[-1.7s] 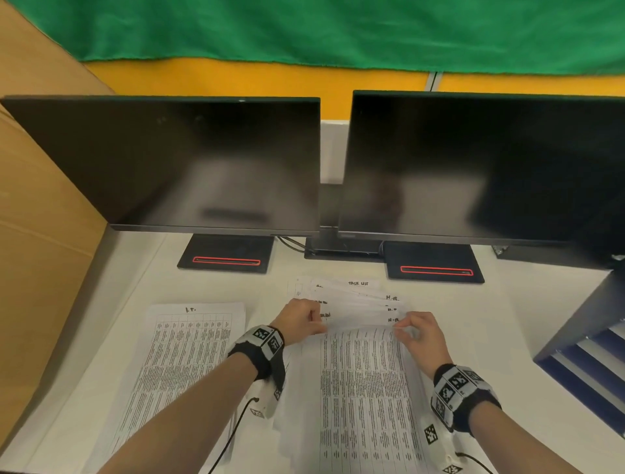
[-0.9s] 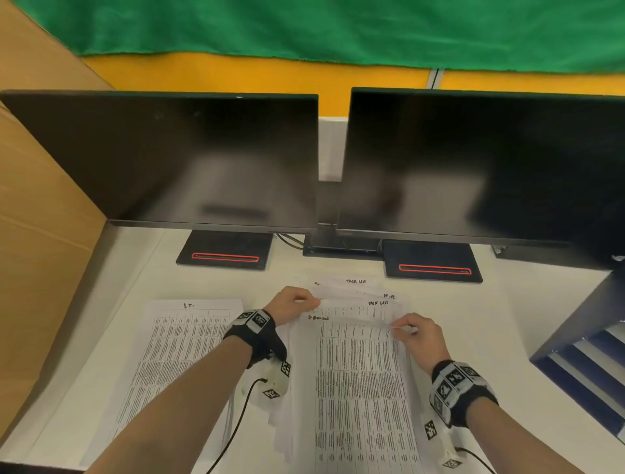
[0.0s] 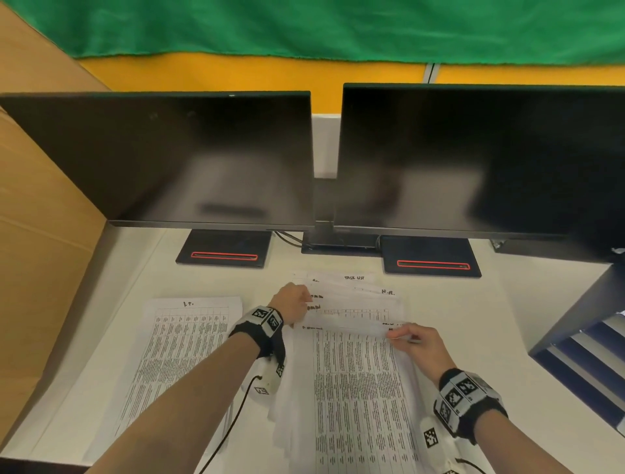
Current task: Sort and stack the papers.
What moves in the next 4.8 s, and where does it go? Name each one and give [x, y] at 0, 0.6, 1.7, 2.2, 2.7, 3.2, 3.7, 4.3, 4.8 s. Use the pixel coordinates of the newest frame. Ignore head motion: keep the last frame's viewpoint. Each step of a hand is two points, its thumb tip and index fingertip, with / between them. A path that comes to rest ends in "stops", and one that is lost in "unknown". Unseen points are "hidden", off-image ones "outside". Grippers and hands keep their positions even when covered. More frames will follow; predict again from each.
fanned stack of mixed printed papers: [353, 381] [361, 392] [352, 386] [353, 386] [355, 387] [357, 387] [357, 387] [356, 390] [358, 447]
left hand: [304, 303]/[308, 299] [295, 241]/[289, 248] [303, 287]/[308, 272] [316, 303]/[315, 305] [300, 304]/[313, 295] [320, 318]/[323, 314] [302, 308]/[313, 294] [257, 199]/[262, 201] [293, 275]/[292, 285]
right hand: [390, 341]/[387, 338] [392, 335]/[390, 332] [396, 345]/[392, 338] [398, 338]/[396, 332] [398, 345]/[393, 338] [398, 339]/[397, 334] [398, 343]/[395, 335] [399, 334]/[394, 329] [395, 330]/[388, 332]

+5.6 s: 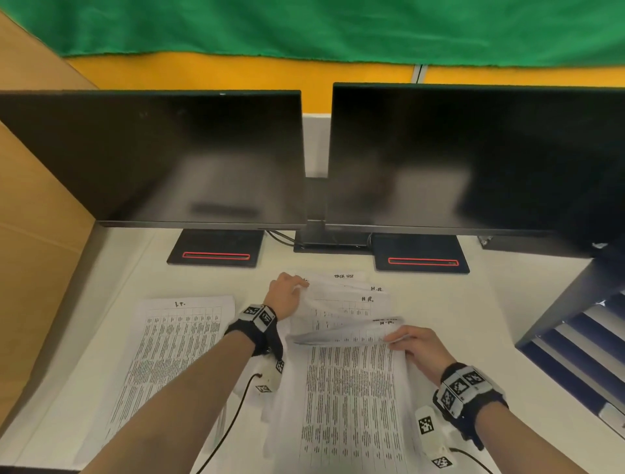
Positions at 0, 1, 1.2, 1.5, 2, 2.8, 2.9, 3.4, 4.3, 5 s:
left hand: [295, 289]/[307, 289] [308, 311]/[300, 312] [306, 297]/[299, 306] [306, 301]/[314, 295] [300, 302]/[296, 292] [289, 291]/[307, 280] [289, 299]/[309, 286] [313, 301]/[310, 300] [292, 292]/[309, 279] [297, 268]/[299, 266]
right hand: [390, 349]/[384, 343] [386, 336]/[382, 331] [387, 335]/[384, 334] [384, 332]/[384, 332] [384, 334]/[379, 326] [384, 337]/[380, 329] [384, 336]/[380, 328] [385, 334]/[385, 325] [386, 335]/[381, 326] [380, 326]/[378, 317]

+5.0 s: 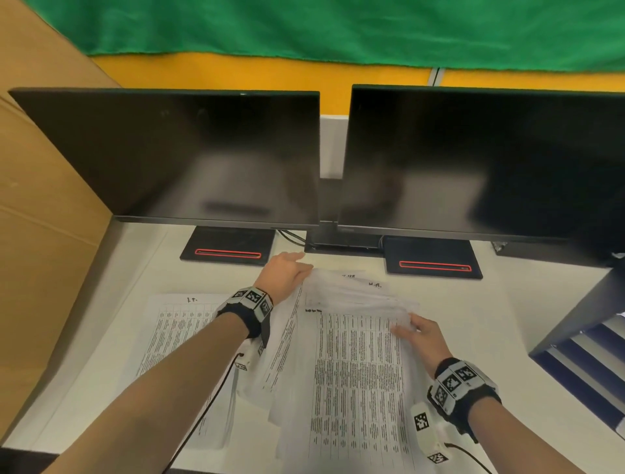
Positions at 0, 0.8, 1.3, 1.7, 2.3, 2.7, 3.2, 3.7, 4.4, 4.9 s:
fanned stack of mixed printed papers: [354, 376] [377, 444] [350, 382] [354, 378] stops
left hand: [309, 268]/[310, 266] [290, 249]/[285, 260] [311, 284]/[317, 290] [315, 271]/[321, 268] [303, 287]/[311, 287] [290, 283]/[304, 273] [314, 279]/[318, 283] [295, 277]/[303, 276] [298, 276]/[297, 279] [236, 156]/[244, 158]
right hand: [390, 329]/[389, 320] [398, 328]/[391, 326] [393, 337]/[389, 328] [401, 336]/[398, 328] [392, 329]/[387, 322] [395, 335]/[387, 328] [396, 326]/[398, 311] [397, 331]/[390, 321] [397, 327]/[393, 321] [397, 326]/[390, 322]

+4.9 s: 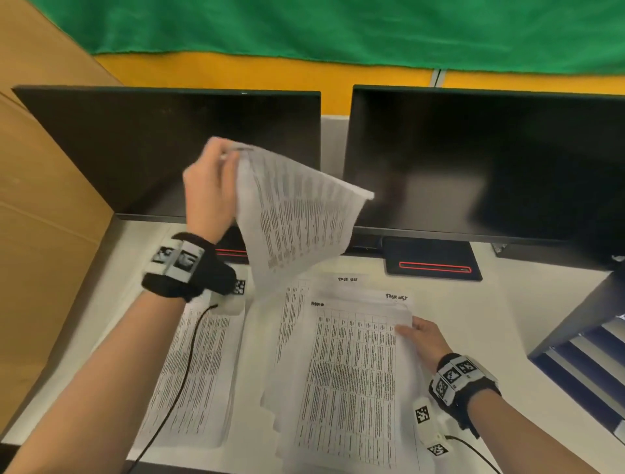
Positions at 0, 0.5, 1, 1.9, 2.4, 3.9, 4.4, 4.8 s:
fanned stack of mixed printed papers: [350, 376] [360, 450] [358, 315] [358, 305] [365, 305] [350, 363] stops
printed papers labelled ADMIN: [293, 217] [348, 360] [349, 391] [346, 386] [349, 384] [356, 226] [349, 239] [341, 218]
left hand: [237, 155]/[245, 157] [309, 291]/[308, 299] [292, 270]/[299, 271] [298, 275]/[305, 275] [316, 286]/[319, 290] [315, 217]/[318, 213] [316, 244]/[311, 232] [289, 227]/[289, 219]
right hand: [396, 326]/[389, 323] [401, 320]/[392, 327] [403, 350]/[400, 340] [398, 345]/[396, 334] [400, 344]/[399, 335] [389, 221]/[395, 217] [384, 243]/[387, 236] [371, 246]/[392, 234]

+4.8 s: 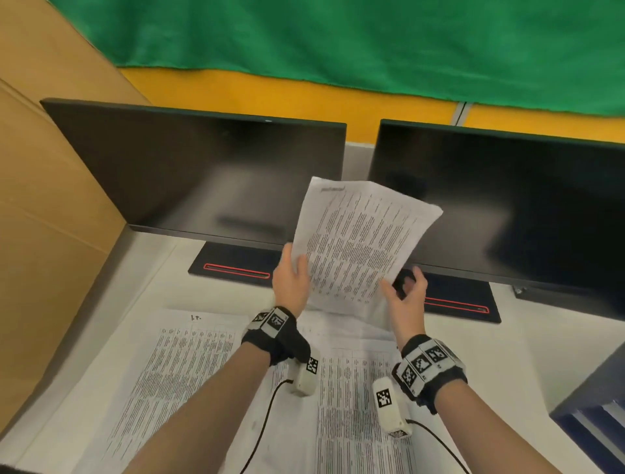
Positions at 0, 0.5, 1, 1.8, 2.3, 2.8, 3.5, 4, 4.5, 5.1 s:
fanned stack of mixed printed papers: [352, 406] [352, 406] [352, 406] [369, 425] [374, 433] [381, 440] [385, 450] [392, 443] [391, 445] [381, 442]
printed papers labelled ADMIN: [356, 249] [137, 348] [113, 377] [143, 378] stops
printed papers labelled I.T.: [164, 386] [194, 434] [202, 408] [234, 399] stops
left hand: [303, 255]/[303, 246] [92, 341]/[90, 338] [65, 374]/[63, 382] [318, 335]/[332, 321] [360, 351]/[361, 349] [352, 339]/[337, 342] [353, 356]/[350, 359] [359, 346]/[343, 349] [343, 353]/[342, 354] [279, 214]/[285, 214]
right hand: [386, 281]/[408, 269] [216, 449]/[199, 415] [254, 466]/[249, 424] [417, 387]/[435, 365] [422, 371]/[434, 369] [443, 385]/[430, 372] [423, 383]/[422, 380] [432, 383]/[429, 376] [430, 397]/[425, 390] [429, 375]/[422, 375]

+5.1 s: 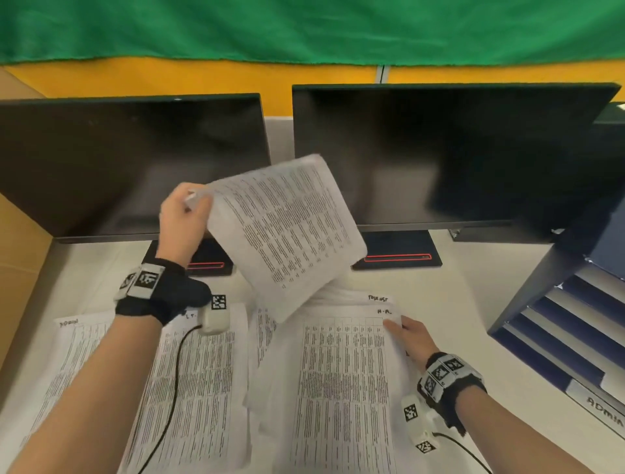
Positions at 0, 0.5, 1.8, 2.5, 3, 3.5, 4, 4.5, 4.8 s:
fanned stack of mixed printed papers: [342, 386] hidden [352, 307] [295, 362] [399, 380] [353, 305] stops
printed sheet labelled H.R.: [285, 230] [348, 368] [353, 388] [354, 382] hidden hidden hidden hidden hidden
printed sheet labelled H.R.: hidden hidden hidden [321, 269] [318, 365] [342, 386] [338, 392] stops
left hand: [209, 195]/[216, 194] [304, 308]/[306, 306] [312, 307]/[308, 300] [278, 222]/[281, 222] [291, 277]/[293, 280] [309, 288]/[311, 297] [314, 307]/[306, 305] [312, 296]/[319, 294] [309, 298]/[307, 291]
right hand: [383, 322]/[378, 324] [398, 302]/[377, 318] [388, 340]/[383, 331] [389, 327]/[383, 325] [388, 320]/[380, 321] [379, 330]/[379, 322] [383, 340]/[378, 331] stops

